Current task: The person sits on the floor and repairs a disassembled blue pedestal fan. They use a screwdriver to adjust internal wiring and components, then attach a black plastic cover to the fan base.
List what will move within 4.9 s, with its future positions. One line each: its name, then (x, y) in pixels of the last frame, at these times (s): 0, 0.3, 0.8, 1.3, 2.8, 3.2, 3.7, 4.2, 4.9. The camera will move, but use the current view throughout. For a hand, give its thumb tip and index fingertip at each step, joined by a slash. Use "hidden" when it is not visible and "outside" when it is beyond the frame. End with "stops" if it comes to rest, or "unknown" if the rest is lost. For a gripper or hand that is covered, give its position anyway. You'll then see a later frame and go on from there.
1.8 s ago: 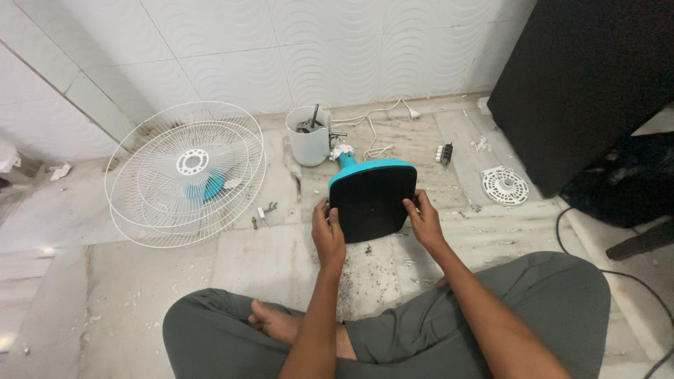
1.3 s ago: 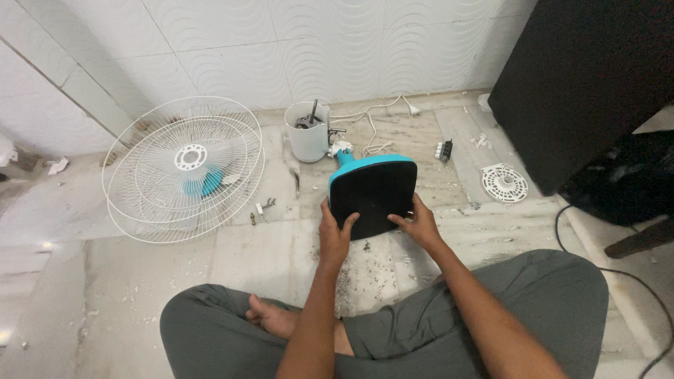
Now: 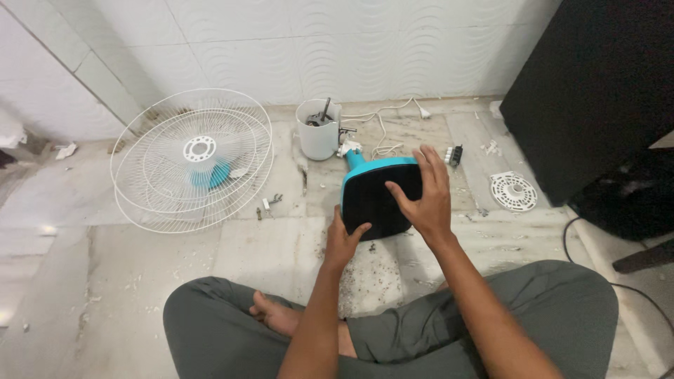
blue fan base with neck: (375, 165) (356, 170) (357, 171) (376, 167) stops
left hand: (370, 224)/(349, 206) (369, 223)/(348, 204) (364, 179)/(353, 164) (364, 172)/(360, 167) (373, 210)/(354, 195) (374, 209)/(354, 195) (374, 210)/(354, 195) (373, 209)/(344, 192) (361, 213)/(347, 203)
right hand: (390, 185)/(415, 155) (359, 159)/(368, 160) (368, 162)/(371, 166) (406, 152)/(410, 163) (484, 222)/(480, 215) (475, 225)/(477, 216) (476, 226)/(476, 220) (475, 221)/(477, 218) (430, 204)/(430, 189)

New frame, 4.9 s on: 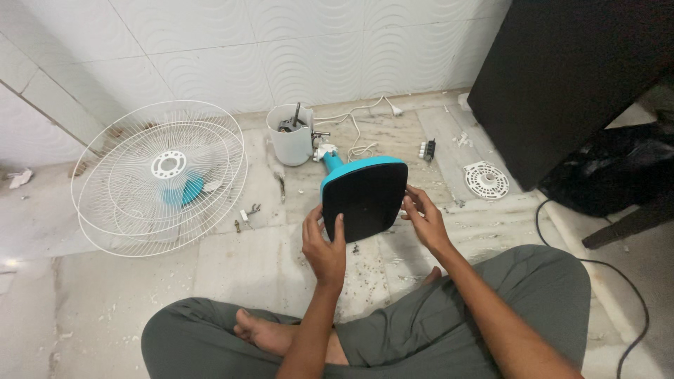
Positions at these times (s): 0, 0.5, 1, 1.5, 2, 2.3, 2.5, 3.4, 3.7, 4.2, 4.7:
blue fan base with neck: (355, 166) (362, 175) (359, 190) stops
black plastic base cover: (364, 201) (371, 211) (296, 221) (245, 227) (258, 210) (263, 218) stops
black switch block with white buttons: (428, 149) (428, 149) (428, 149) (428, 149) (428, 149) (428, 149) (428, 152) (404, 201) (374, 205) (361, 200) (360, 211)
left hand: (339, 215)/(323, 206) (351, 218)/(322, 202) (266, 227)/(254, 222) (237, 220)/(228, 214) (285, 211)/(287, 200) (294, 232)/(297, 218) (299, 238)/(298, 222) (372, 230)/(363, 208) (355, 219)/(347, 202) (339, 211)/(337, 205) (351, 217)/(350, 209)
right hand: (406, 199)/(404, 185) (406, 200)/(407, 197) (434, 189)/(412, 201) (428, 184)/(430, 188) (419, 179)/(427, 166) (418, 175)/(427, 161) (428, 170)/(434, 162) (424, 204)/(421, 205) (403, 210)/(398, 208) (385, 208)/(382, 202) (366, 221)/(365, 211)

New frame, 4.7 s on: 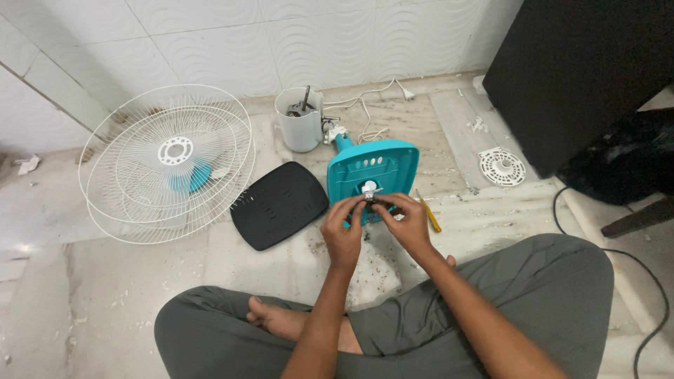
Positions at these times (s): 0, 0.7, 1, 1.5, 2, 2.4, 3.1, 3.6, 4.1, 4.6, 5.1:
blue fan base with neck: (371, 175) (371, 175) (368, 176) (369, 182) (373, 182) (383, 181) (386, 171) (380, 168) stops
black switch block with white buttons: (371, 197) (375, 173) (371, 169) (369, 174) (373, 174) (384, 175) (394, 169) (391, 173) (394, 178) (393, 180) (395, 183)
left hand: (362, 203)/(361, 195) (354, 202)/(334, 191) (334, 201)/(320, 185) (333, 212)/(324, 195) (355, 198)/(332, 166) (376, 187)/(358, 166) (380, 194)/(377, 174) (372, 198)/(380, 179) (378, 200)/(384, 187) stops
right hand: (376, 207)/(376, 197) (384, 179)/(384, 178) (377, 177)/(378, 178) (376, 180)/(376, 182) (379, 181)/(379, 182) (391, 183)/(389, 183) (401, 185)/(393, 181) (404, 180)/(397, 173) (409, 182)/(396, 178) (409, 182)/(394, 177) (406, 189)/(395, 187)

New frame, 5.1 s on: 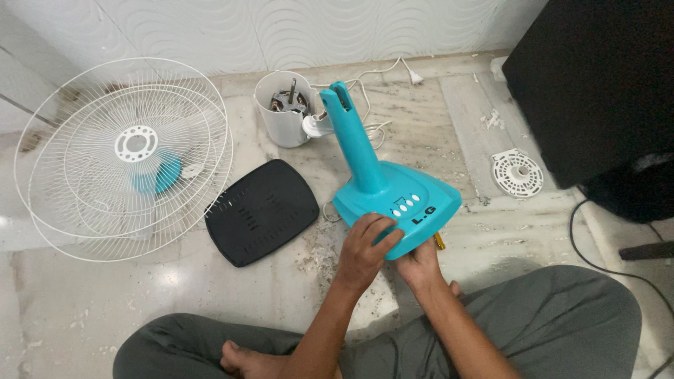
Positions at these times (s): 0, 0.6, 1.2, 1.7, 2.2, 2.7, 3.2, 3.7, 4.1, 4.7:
blue fan base with neck: (391, 195) (392, 195) (390, 195) (406, 204) (389, 216) (385, 228) (385, 224) (379, 230) (380, 234) (376, 237)
black switch block with white buttons: (405, 205) (407, 207) (416, 247) (417, 235) (398, 234) (394, 225) (387, 227) (382, 223) (386, 224) (381, 225)
left hand: (393, 243)/(400, 232) (391, 243)/(399, 232) (390, 241)/(397, 231) (380, 228)/(385, 215) (352, 214)/(353, 195) (362, 240)/(347, 209) (376, 243)/(345, 217) (370, 241)/(342, 223) (374, 246)/(348, 222) (368, 246)/(348, 228)
right hand: (418, 215)/(405, 209) (424, 215)/(409, 209) (438, 225)/(421, 218) (435, 223)/(425, 218) (403, 239)/(410, 222) (381, 241)/(386, 225) (392, 245)/(380, 222) (412, 232)/(435, 209) (410, 221)/(410, 205) (405, 222)/(405, 207)

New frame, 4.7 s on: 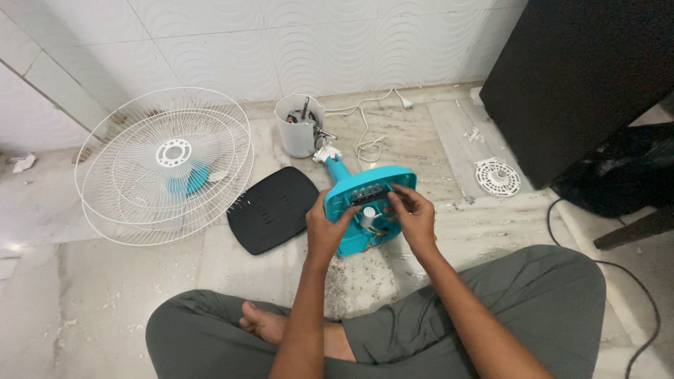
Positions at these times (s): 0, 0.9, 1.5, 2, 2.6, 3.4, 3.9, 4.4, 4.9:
right hand: (390, 195)/(390, 185) (391, 194)/(390, 185) (390, 193)/(391, 184) (388, 193)/(389, 183) (468, 184)/(468, 174) (455, 210)/(455, 205) (440, 199)/(442, 196) (395, 196)/(394, 192) (395, 194)/(394, 190)

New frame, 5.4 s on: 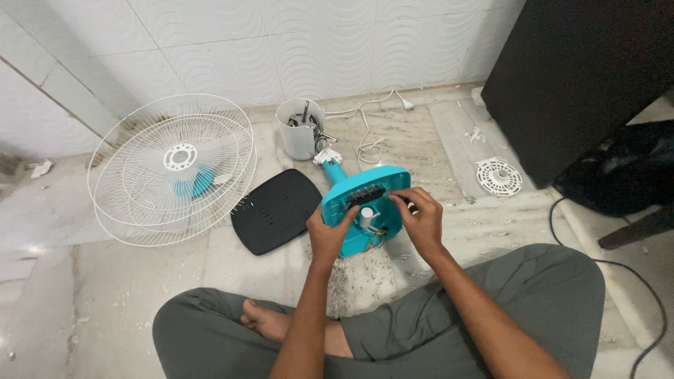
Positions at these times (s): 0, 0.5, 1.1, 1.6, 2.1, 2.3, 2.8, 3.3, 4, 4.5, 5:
yellow screwdriver: (423, 227) (423, 227) (423, 227) (423, 227) (423, 227) (423, 227) (428, 200) (402, 210) (397, 203) stops
right hand: (393, 198)/(392, 193) (392, 196)/(392, 192) (392, 194)/(393, 192) (391, 192)/(391, 192) (421, 188)/(416, 202) (430, 211)/(437, 213) (429, 204)/(437, 205) (405, 208)/(409, 203) (402, 204)/(406, 196) (402, 205)/(406, 197) (408, 208)/(410, 193)

